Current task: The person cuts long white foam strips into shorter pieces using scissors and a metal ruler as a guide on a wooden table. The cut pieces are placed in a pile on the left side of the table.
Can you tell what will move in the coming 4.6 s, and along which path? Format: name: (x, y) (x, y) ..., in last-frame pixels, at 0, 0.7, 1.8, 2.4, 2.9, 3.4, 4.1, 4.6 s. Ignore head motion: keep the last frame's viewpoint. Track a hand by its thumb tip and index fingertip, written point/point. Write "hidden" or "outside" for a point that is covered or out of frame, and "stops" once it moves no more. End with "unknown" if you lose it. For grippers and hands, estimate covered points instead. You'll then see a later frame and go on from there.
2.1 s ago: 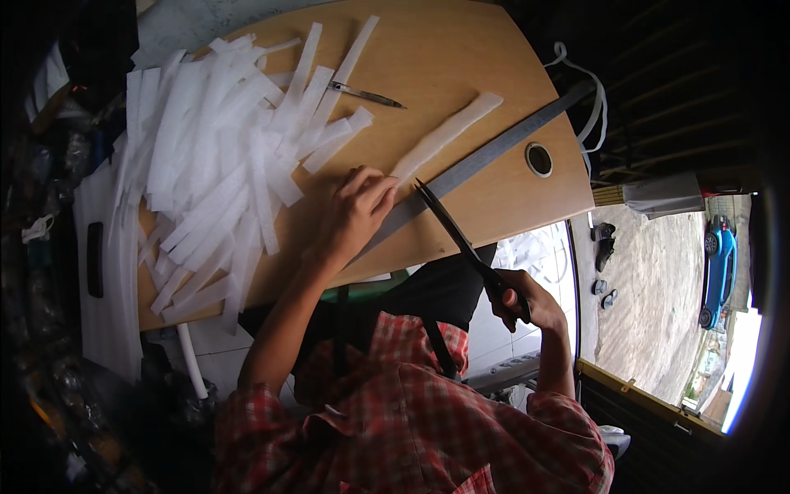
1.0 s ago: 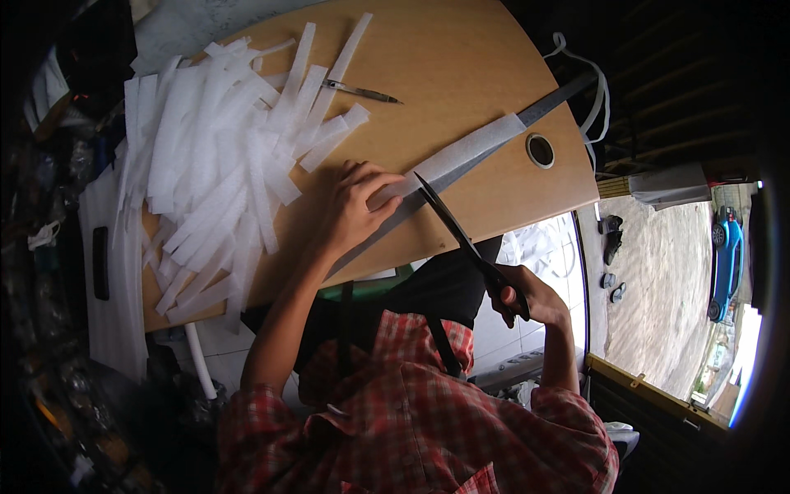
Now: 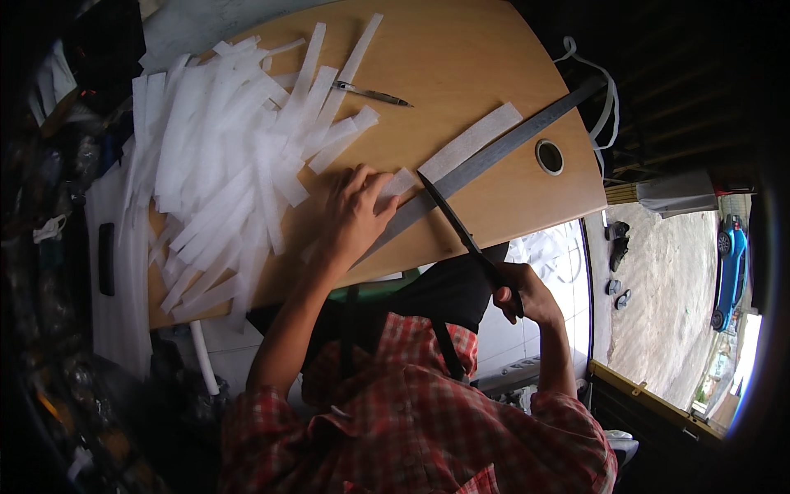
large black scissors: (474, 249) (477, 249) (473, 249) (475, 249) (476, 249) (478, 252) (499, 248) (480, 256)
wide white foam strip: (470, 142) (470, 142) (470, 142) (470, 142) (470, 142) (470, 142) (475, 134) (397, 185)
short white foam strip: (390, 190) (361, 206) (272, 189) stops
left hand: (396, 200)/(392, 177) (364, 210)/(363, 198) outside outside outside outside (445, 166)/(450, 149) (354, 227)/(364, 206)
right hand: (502, 296)/(499, 294) (533, 297)/(484, 293) (524, 294)/(485, 300) (524, 295)/(485, 297) (524, 293)/(484, 296) (525, 295)/(487, 299) (543, 301)/(500, 301) (527, 301)/(476, 288)

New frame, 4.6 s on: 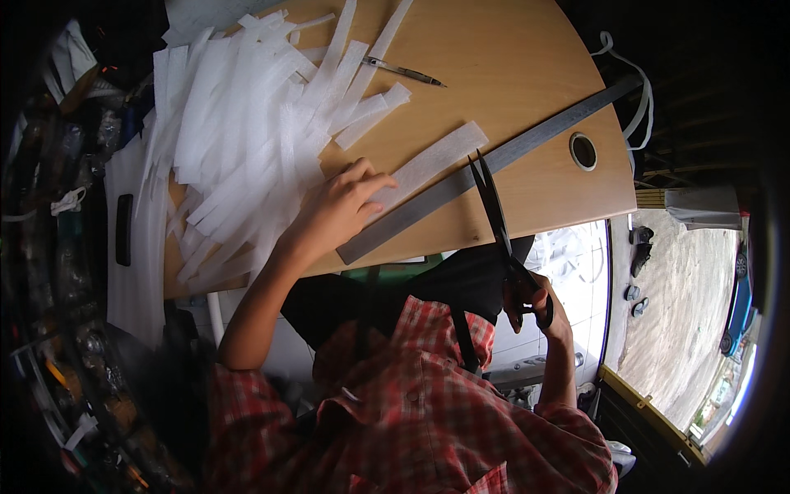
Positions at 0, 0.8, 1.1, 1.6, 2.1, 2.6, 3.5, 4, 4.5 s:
large black scissors: (505, 247) (506, 249) (505, 255) (497, 248) (490, 231) (464, 260) (453, 253) (456, 254) (456, 244)
wide white foam strip: (425, 167) (423, 173) (419, 156) (421, 157) (423, 172) (385, 148) (397, 141) (406, 142) (423, 149)
left hand: (378, 207)/(389, 186) (427, 181)/(427, 153) (425, 159)/(414, 152) (431, 153)/(424, 166) (441, 159)/(430, 175) (342, 82)/(338, 96) (359, 76)/(350, 85) (372, 79)/(363, 84) (383, 89)/(384, 103)
right hand: (549, 298)/(498, 279) (547, 304)/(504, 288) (540, 313)/(514, 306) (533, 314)/(511, 302) (515, 294)/(510, 287) (480, 334)/(482, 303) (459, 337)/(479, 308) (471, 337)/(478, 305) (469, 331)/(473, 301)

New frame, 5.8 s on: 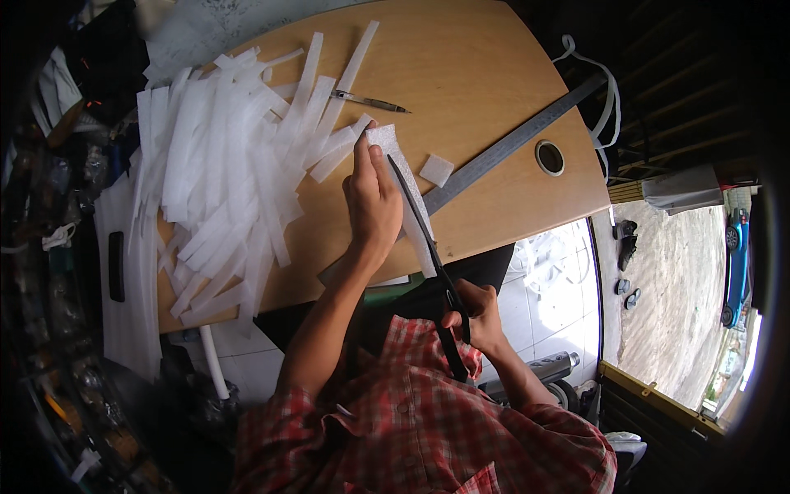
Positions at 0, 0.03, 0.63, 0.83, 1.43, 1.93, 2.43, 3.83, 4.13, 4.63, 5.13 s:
large black scissors: (438, 266) (439, 266) (469, 182) (438, 148) (391, 167) (399, 155) (404, 176) (419, 160) (454, 185) (489, 234) (453, 238)
wide white foam strip: (409, 198) (413, 204) (398, 215) (404, 228) (364, 235) (376, 240) (378, 253) (349, 240) (184, 163) (196, 163) (196, 163)
small square white foam piece: (436, 170) (436, 170) (436, 170) (436, 170) (436, 170) (436, 170) (436, 170) (436, 170) (436, 170) (439, 167) (396, 141)
left hand: (381, 150)/(375, 126) (384, 153)/(378, 127) (384, 164)/(385, 185) (400, 180)/(395, 197) (363, 205)/(351, 231) (375, 211)/(360, 233) (379, 233)/(358, 248) (347, 232)/(345, 236) (179, 124)/(165, 111) (430, 172)/(446, 148) (392, 146)/(388, 150)
right hand: (445, 326)/(453, 307) (446, 325)/(452, 307) (444, 253)/(463, 247) (409, 223)/(428, 210) (391, 237)/(400, 229) (383, 237)/(402, 221) (391, 258)/(406, 237) (387, 203)/(403, 203) (456, 226)/(449, 227) (511, 273)/(479, 264) (467, 312)/(461, 279)

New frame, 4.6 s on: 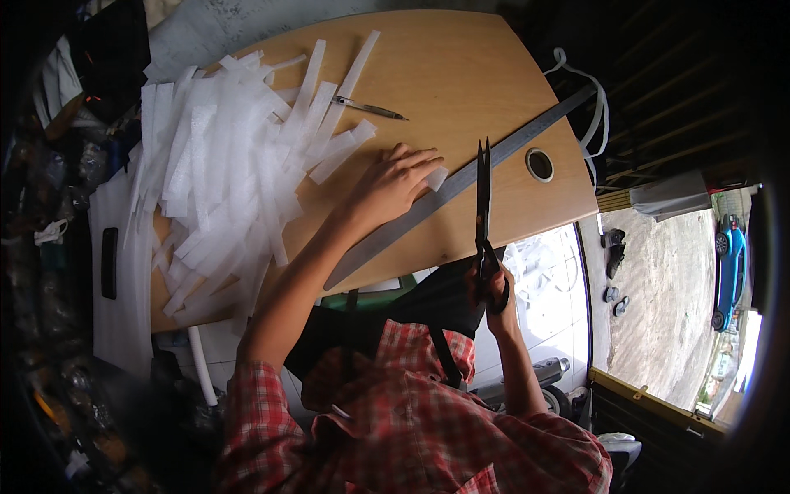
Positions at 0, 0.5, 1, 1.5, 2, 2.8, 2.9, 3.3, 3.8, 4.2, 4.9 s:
large black scissors: (483, 241) (449, 244) (432, 245) (451, 251) (489, 215) (452, 152) (457, 151) stops
small square white foam piece: (436, 177) (397, 150) (404, 182) (380, 166) hidden hidden hidden hidden hidden hidden hidden
long white foam strip: (601, 94) (601, 94) (601, 94) (601, 94) (601, 94) (601, 94) (601, 94) (606, 104) (599, 98) (630, 88) (324, 2)
long white foam strip: hidden hidden hidden hidden hidden hidden hidden hidden hidden (614, 145) outside
left hand: (426, 182)/(443, 159) (392, 155)/(388, 159) (397, 175)/(389, 176) (383, 155)/(382, 154) (331, 145)/(332, 141) (442, 186)/(447, 161) (439, 187)/(442, 162) (436, 200)/(439, 170) (440, 206)/(437, 178) (440, 203)/(442, 172) (323, 161)/(258, 138)
right hand: (504, 277)/(472, 272) (463, 315)/(455, 285) (451, 317)/(452, 297) (465, 301)/(459, 292) (476, 258)/(486, 263) (446, 188)/(453, 185) (458, 179)/(466, 179) (590, 109)/(591, 105) (581, 111)/(589, 103) (647, 55)/(659, 49) (366, 34)/(352, 2)

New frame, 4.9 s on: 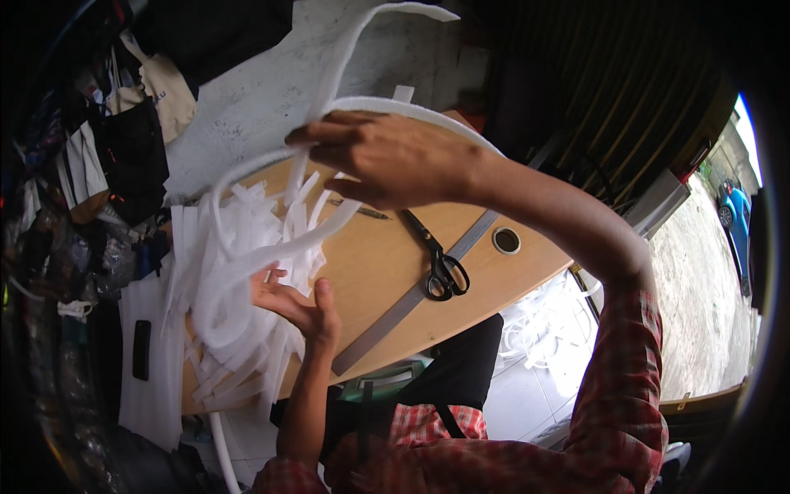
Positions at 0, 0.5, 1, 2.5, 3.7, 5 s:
large black scissors: (434, 249) (434, 249) (434, 249) (434, 249) (434, 249) (464, 308)
long white foam strip: (296, 167) (181, 284) (243, 305) (479, 331) (447, 242) (413, 271)
long white foam strip: (426, 112) (455, 109) (566, 173) (547, 161) stops
left hand: (315, 276)/(269, 262) (217, 307)/(224, 304) (236, 361)/(237, 354) (338, 351)/(344, 360) (334, 338)/(330, 331) (402, 300)/(401, 289)
right hand: (328, 183)/(316, 157) (399, 157)/(404, 129) (513, 129)/(516, 115) (441, 260)/(434, 254) (483, 237)/(478, 242) (494, 338)/(493, 334)

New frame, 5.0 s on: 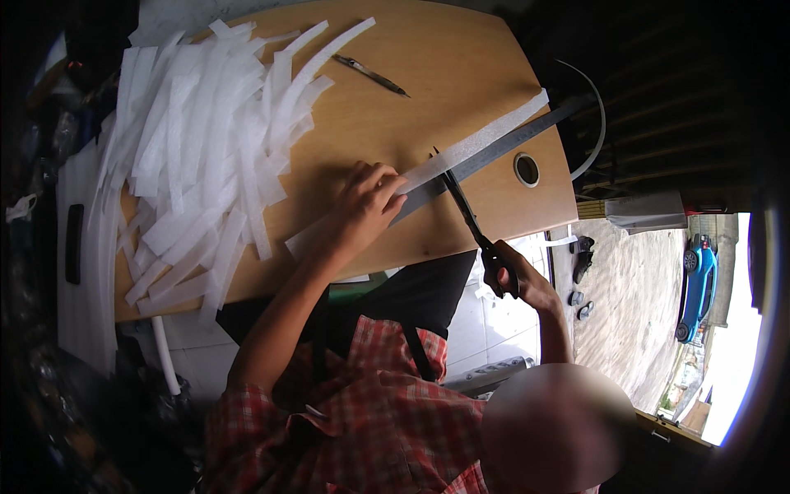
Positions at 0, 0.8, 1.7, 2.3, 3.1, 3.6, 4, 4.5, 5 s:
large black scissors: (474, 228) (469, 259) (455, 256) (469, 222) (470, 272) (479, 271) (473, 258) (472, 256) (447, 248)
long white foam strip: (434, 167) (422, 159) (487, 122) (487, 122) (435, 160) (424, 170) (431, 163) stops
short white foam strip: hidden hidden (335, 214) (254, 180) hidden hidden hidden hidden hidden
left hand: (399, 196)/(403, 182) (399, 192)/(397, 178) (377, 190)/(380, 175) (354, 129)/(357, 107) (321, 220)/(332, 204) (301, 247)/(324, 225) (376, 210)/(371, 197) (393, 197)/(394, 183) (380, 201)/(382, 193)
right hand: (501, 277)/(488, 266) (503, 311)/(491, 298) (482, 306)/(476, 297) (481, 257)/(477, 263) (512, 321)/(493, 317) (521, 308)/(499, 310) (515, 302)/(493, 301) (510, 297)/(490, 303) (468, 289)/(465, 295)

